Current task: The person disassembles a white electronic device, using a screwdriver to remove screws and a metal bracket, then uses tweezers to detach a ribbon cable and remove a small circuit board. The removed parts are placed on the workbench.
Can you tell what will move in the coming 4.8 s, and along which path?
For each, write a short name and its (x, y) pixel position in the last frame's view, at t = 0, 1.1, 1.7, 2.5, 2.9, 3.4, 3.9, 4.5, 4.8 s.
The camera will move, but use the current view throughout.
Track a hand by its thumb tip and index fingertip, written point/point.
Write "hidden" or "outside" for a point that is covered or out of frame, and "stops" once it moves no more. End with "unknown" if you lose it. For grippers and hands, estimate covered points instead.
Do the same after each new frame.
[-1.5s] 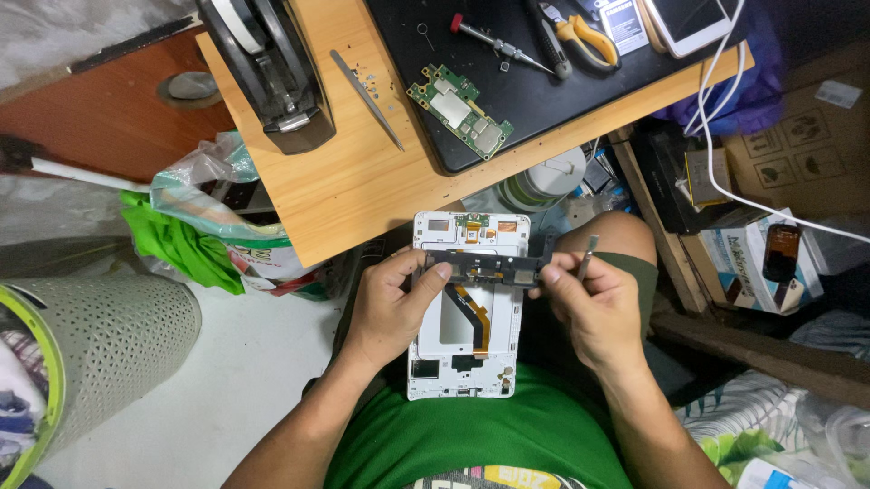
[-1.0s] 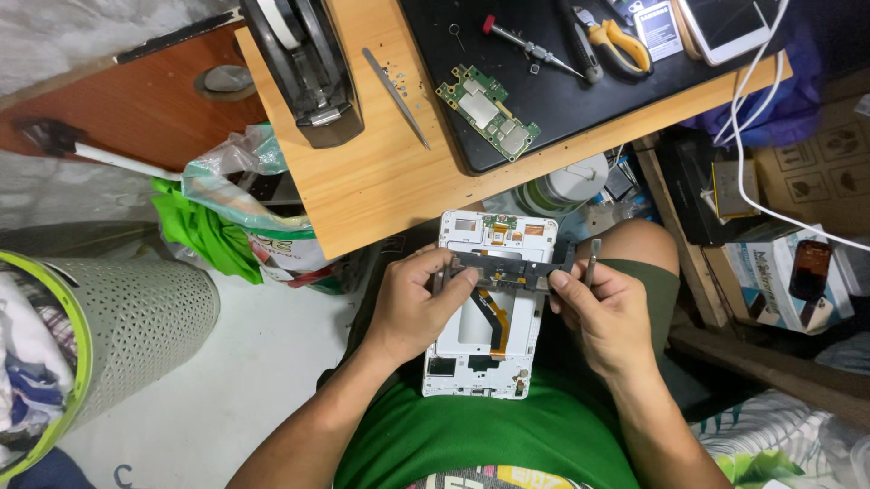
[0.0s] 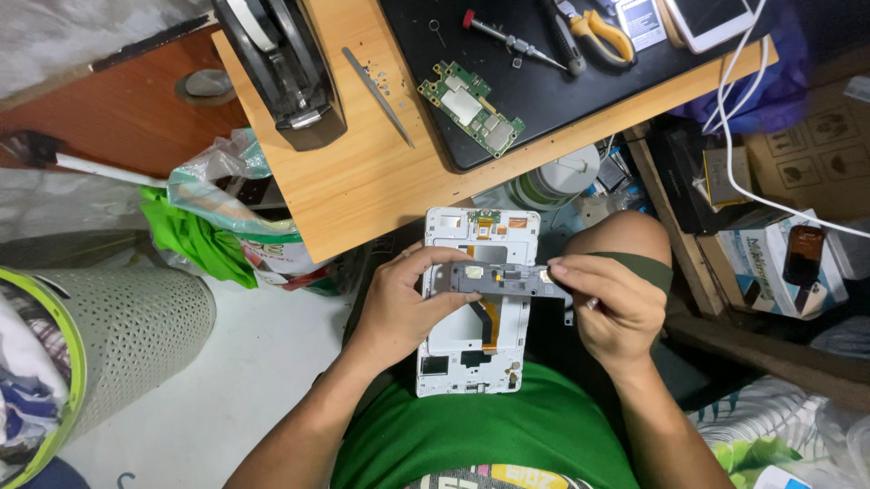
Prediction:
white tablet chassis with ribbon cable: (476, 304) (479, 305) (477, 301) (475, 303) (478, 304) (465, 303) (460, 299) stops
flat black bracket: (503, 280) (495, 267) (492, 257) (488, 261) (492, 261) (500, 205) (366, 43) (377, 76) (389, 94)
metal pry tool: (593, 302) (582, 265) (575, 253) (577, 255) (579, 257) (609, 213) (438, 34) (379, 115) (381, 156)
left hand: (472, 299)/(464, 260) (468, 276)/(458, 273) (445, 257)/(456, 263) (442, 258)/(455, 271) (444, 261)/(454, 272) (421, 252)/(455, 260) stops
right hand: (579, 280)/(563, 266) (552, 274)/(543, 269) (562, 259)/(536, 285) (557, 264)/(548, 279) (561, 266)/(551, 279) (554, 232)/(565, 215) (414, 71)/(430, 57) (399, 119)/(409, 115) (415, 158)/(411, 145)

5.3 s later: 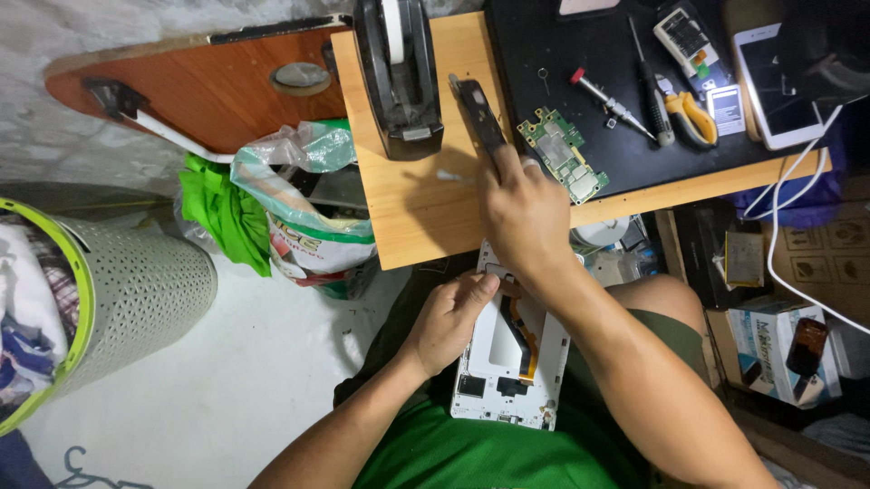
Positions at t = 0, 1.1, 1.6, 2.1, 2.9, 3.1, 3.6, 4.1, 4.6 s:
white tablet chassis with ribbon cable: (515, 337) (516, 341) (515, 342) (514, 341) (513, 339) (513, 341) (512, 337) (528, 354) (539, 362)
flat black bracket: (483, 125) (469, 130) (473, 103) (502, 162) (498, 144) (495, 139) (468, 140) stops
metal pry tool: (462, 181) (447, 201) (452, 159) (475, 226) (520, 193) (529, 190) (513, 146) (650, 304) (642, 309)
left hand: (490, 281)/(510, 295) (496, 278)/(500, 303) (493, 283)/(506, 299) (491, 291)/(507, 290) (501, 308)/(507, 303) (503, 308)/(506, 304) (502, 306)/(509, 299) (509, 327)/(494, 257) (525, 337)/(520, 273)
right hand: (495, 187)/(490, 170) (488, 204)/(483, 182) (493, 172)/(489, 153) (512, 241)/(509, 229) (530, 198)/(535, 190) (530, 190)/(532, 188) (504, 155)/(527, 167) (618, 305)/(611, 300) (626, 317)/(630, 299)

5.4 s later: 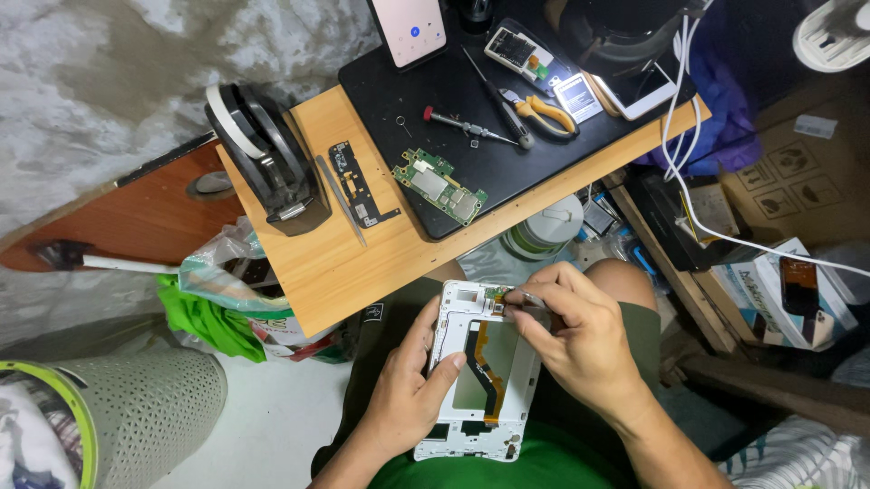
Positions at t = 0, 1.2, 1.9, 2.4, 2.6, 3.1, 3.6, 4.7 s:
white tablet chassis with ribbon cable: (480, 372) (481, 369) (471, 370) (465, 365) (465, 359) (478, 364) (501, 369) (452, 356)
metal pry tool: (533, 300) (559, 294) (596, 311) (575, 315) (579, 323) (579, 353) (589, 362) (536, 287)
left hand: (460, 356)/(442, 296) (458, 354)/(438, 295) (458, 338)/(425, 274) (454, 318)/(441, 281) (469, 333)/(452, 306) (474, 372)/(452, 357) (484, 397)/(474, 393) (451, 309)/(435, 288)
right hand: (515, 314)/(513, 295) (532, 307)/(533, 290) (608, 300)/(579, 307) (555, 324)/(565, 309) (556, 333)/(567, 317) (572, 364)/(583, 350) (586, 377)/(595, 364) (529, 290)/(535, 281)

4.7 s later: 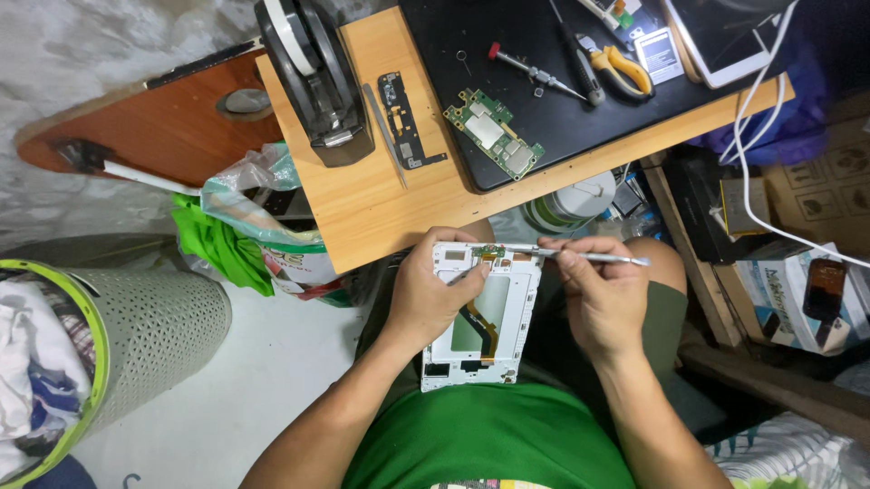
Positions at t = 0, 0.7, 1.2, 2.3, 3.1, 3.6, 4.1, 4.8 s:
white tablet chassis with ribbon cable: (481, 315) (478, 323) (492, 328) (493, 320) (469, 314) (472, 320) (472, 320) (518, 324)
metal pry tool: (578, 255) (517, 288) (513, 291) (578, 261) (476, 176) (420, 129) stops
long metal tweezers: (385, 134) (385, 134) (385, 134) (385, 134) (385, 134) (374, 116) (389, 132) (657, 264)
left hand: (486, 268)/(470, 245) (498, 281)/(481, 250) (501, 296)/(495, 255) (507, 291)/(497, 255) (473, 260)/(461, 230) (474, 266)/(463, 246) (469, 263)/(460, 232) (513, 243)/(502, 207)
right hand: (567, 257)/(575, 250) (508, 271)/(513, 252) (519, 298)/(525, 269) (563, 260)/(562, 236) (420, 137)/(421, 129) (393, 161)/(404, 155) (412, 184)/(413, 149) (593, 260)/(604, 247)

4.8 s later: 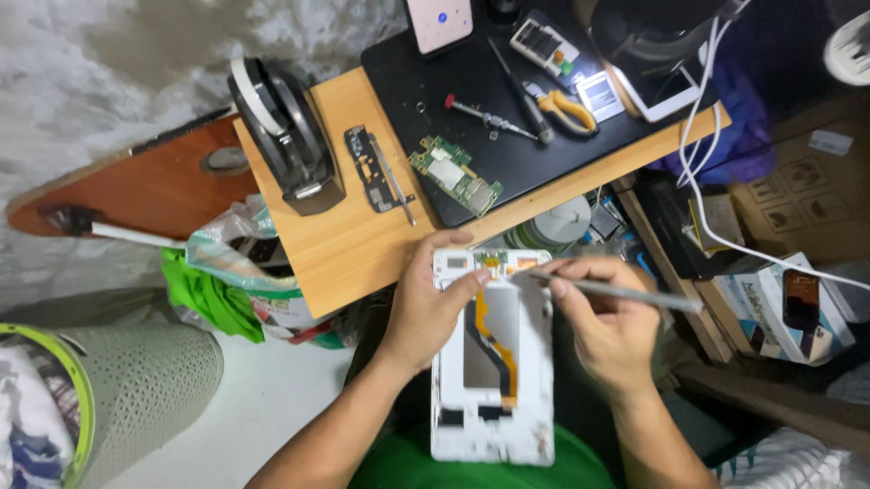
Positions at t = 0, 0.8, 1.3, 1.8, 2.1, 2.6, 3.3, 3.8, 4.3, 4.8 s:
white tablet chassis with ribbon cable: (492, 353) (516, 393) (520, 398) (524, 400) (524, 400) (524, 399) (526, 401) (523, 401) (533, 365) (532, 360)
long metal tweezers: (612, 289) (623, 361) (627, 367) (660, 340) (646, 344) (640, 347) (634, 342) (631, 338) (672, 281) (667, 302)
left hand: (482, 276)/(470, 242) (521, 319)/(502, 292) (526, 326)/(506, 298) (529, 330)/(509, 300) (528, 329)/(511, 298) (526, 329)/(510, 298) (531, 329)/(514, 299) (529, 330)/(510, 299) (538, 298)/(518, 265) (549, 320)/(531, 291)
right hand: (558, 288)/(568, 274) (563, 333)/(572, 318) (573, 335)/(580, 319) (594, 333)/(606, 321) (588, 341)/(597, 324) (587, 338)/(594, 326) (589, 340)/(598, 326) (587, 335)/(599, 324) (618, 282)/(628, 270) (607, 301)/(619, 296)

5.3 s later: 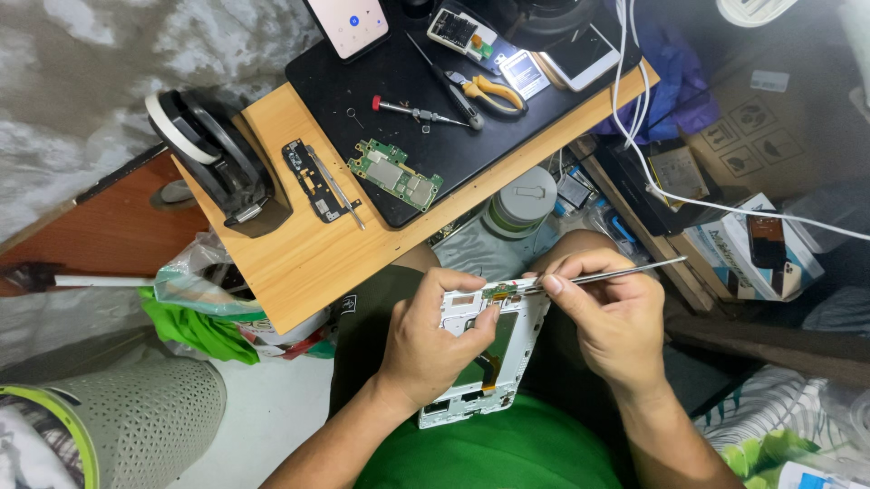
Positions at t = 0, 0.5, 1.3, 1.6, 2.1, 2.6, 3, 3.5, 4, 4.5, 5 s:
white tablet chassis with ribbon cable: (485, 352) (483, 354) (484, 352) (484, 353) (481, 353) (479, 352) (471, 355) (475, 352) (478, 365) (476, 368) (474, 372)
long metal tweezers: (605, 274) (606, 274) (602, 274) (597, 267) (593, 274) (569, 293) (563, 302) (596, 292) (579, 327) (568, 345) (567, 335)
left hand: (495, 312)/(475, 284) (494, 313)/(473, 285) (495, 313)/(473, 285) (495, 313)/(475, 285) (492, 311)/(472, 283) (488, 308)/(469, 277) (480, 315)/(470, 279) (453, 278)/(453, 257) (477, 295)/(463, 270) (476, 296)/(457, 274) (475, 298)/(457, 276)
right hand: (551, 281)/(557, 275) (556, 282)/(561, 275) (551, 283)/(555, 279) (552, 279)/(552, 275) (543, 286)/(544, 284) (521, 301)/(526, 297) (507, 300)/(517, 291) (542, 289)/(551, 277) (517, 306)/(528, 293) (508, 318)/(518, 307) (516, 307)/(519, 295)

